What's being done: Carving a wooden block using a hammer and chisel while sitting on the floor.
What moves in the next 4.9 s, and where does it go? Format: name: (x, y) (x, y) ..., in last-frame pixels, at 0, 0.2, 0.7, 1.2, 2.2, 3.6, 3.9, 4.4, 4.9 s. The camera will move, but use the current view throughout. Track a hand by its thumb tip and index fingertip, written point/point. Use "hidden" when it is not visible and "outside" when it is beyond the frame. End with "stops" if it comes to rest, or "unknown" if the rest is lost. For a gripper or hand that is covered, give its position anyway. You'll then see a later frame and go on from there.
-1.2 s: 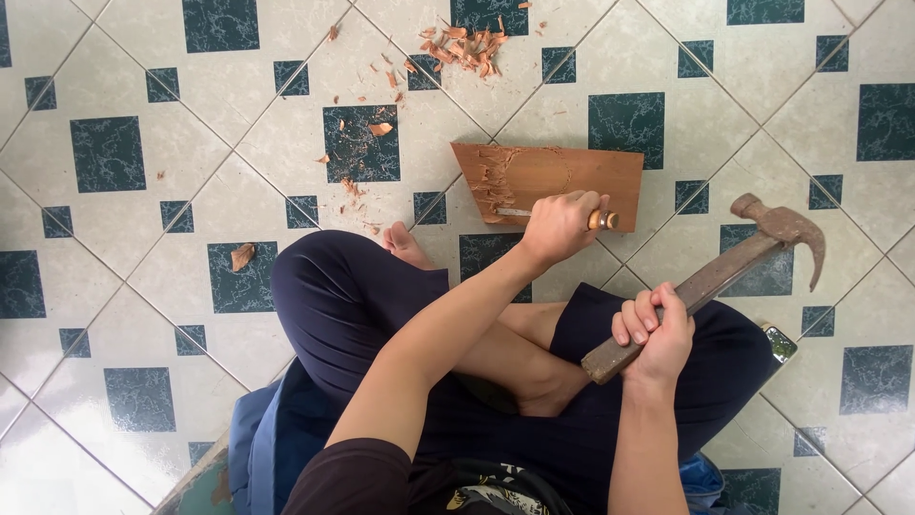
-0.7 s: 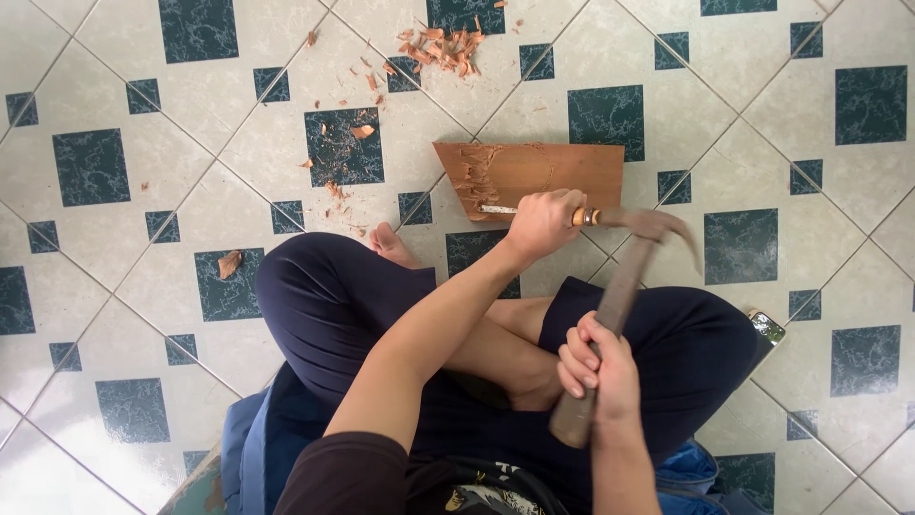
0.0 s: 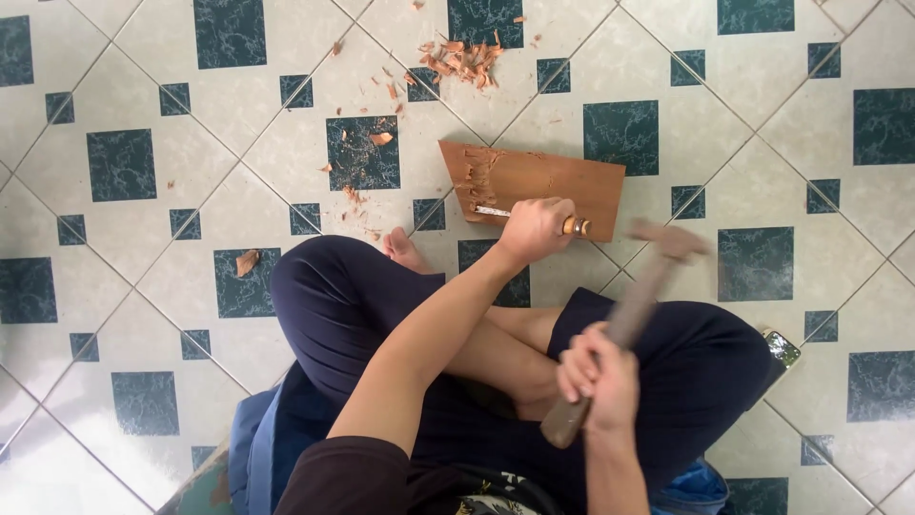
claw hammer with wooden handle: (636, 306) (598, 314) (655, 310) (648, 300) (637, 231) (707, 273) (666, 295) (660, 309) (602, 290)
chisel with orange handle: (533, 220) (535, 221) (516, 213) (505, 212) (409, 192) (551, 218) (548, 210) (541, 212) (527, 209)
reddish-brown wooden block: (533, 189) (533, 189) (533, 189) (533, 189) (512, 186) stops
left hand: (572, 224)/(563, 220) (572, 225)/(563, 223) (557, 207)/(541, 213) (544, 207)/(535, 213) (478, 198)/(440, 183) (598, 211)/(580, 222) (592, 195)/(579, 209) (576, 215)/(574, 209) (566, 214)/(554, 210)
right hand: (596, 333)/(592, 333) (557, 331)/(553, 346) (583, 319)/(585, 359) (583, 308)/(587, 358) (606, 230)/(609, 250) (668, 299)/(659, 312) (640, 322)/(630, 336) (610, 328)/(610, 342) (572, 320)/(571, 332)

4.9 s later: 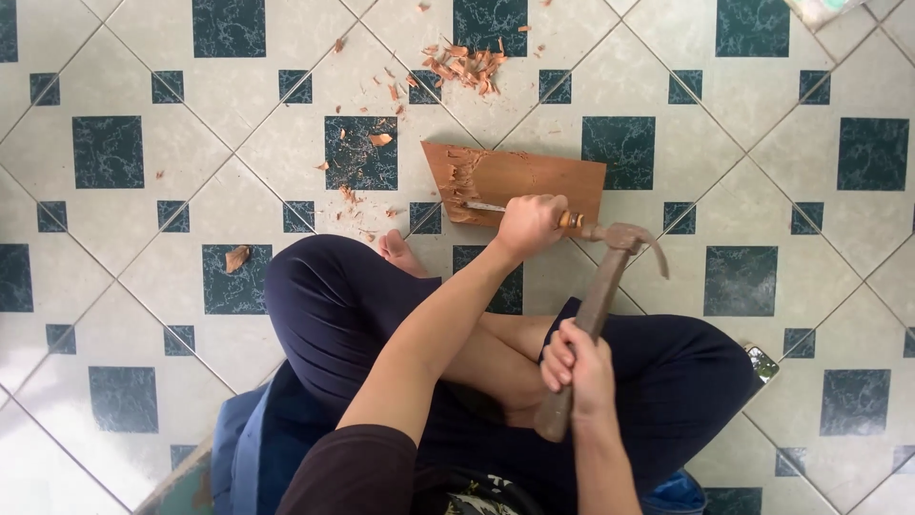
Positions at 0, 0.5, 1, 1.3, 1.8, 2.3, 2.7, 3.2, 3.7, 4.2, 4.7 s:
claw hammer with wooden handle: (599, 298) (704, 314) (601, 288) (580, 284) (694, 304) (565, 282) (561, 277) (575, 183) (570, 168) (571, 169) (624, 266)
chisel with orange handle: (526, 215) (520, 215) (511, 210) (505, 207) (495, 206) (492, 204) (483, 201) stops
reddish-brown wooden block: (515, 187) (515, 187) (515, 187) (515, 187) (515, 187) (515, 187) (515, 187) (477, 188) (472, 181) (477, 185) (477, 189)
left hand: (564, 221)/(553, 217) (556, 216)/(547, 218) (544, 210)/(536, 214) (538, 211)/(532, 210) (532, 205)/(523, 209) (522, 206)/(515, 207) (513, 205)/(506, 204) (507, 206)/(500, 205) (503, 197)/(496, 199) (509, 209)/(500, 200) (508, 204)/(499, 196)
right hand: (569, 326)/(568, 338) (646, 312)/(639, 343) (570, 301)/(580, 349) (550, 304)/(561, 334) (632, 311)/(631, 358) (541, 300)/(552, 327) (532, 294)/(542, 328) (544, 193)/(538, 225) (542, 185)/(530, 212) (544, 186)/(535, 215) (588, 285)/(593, 313)

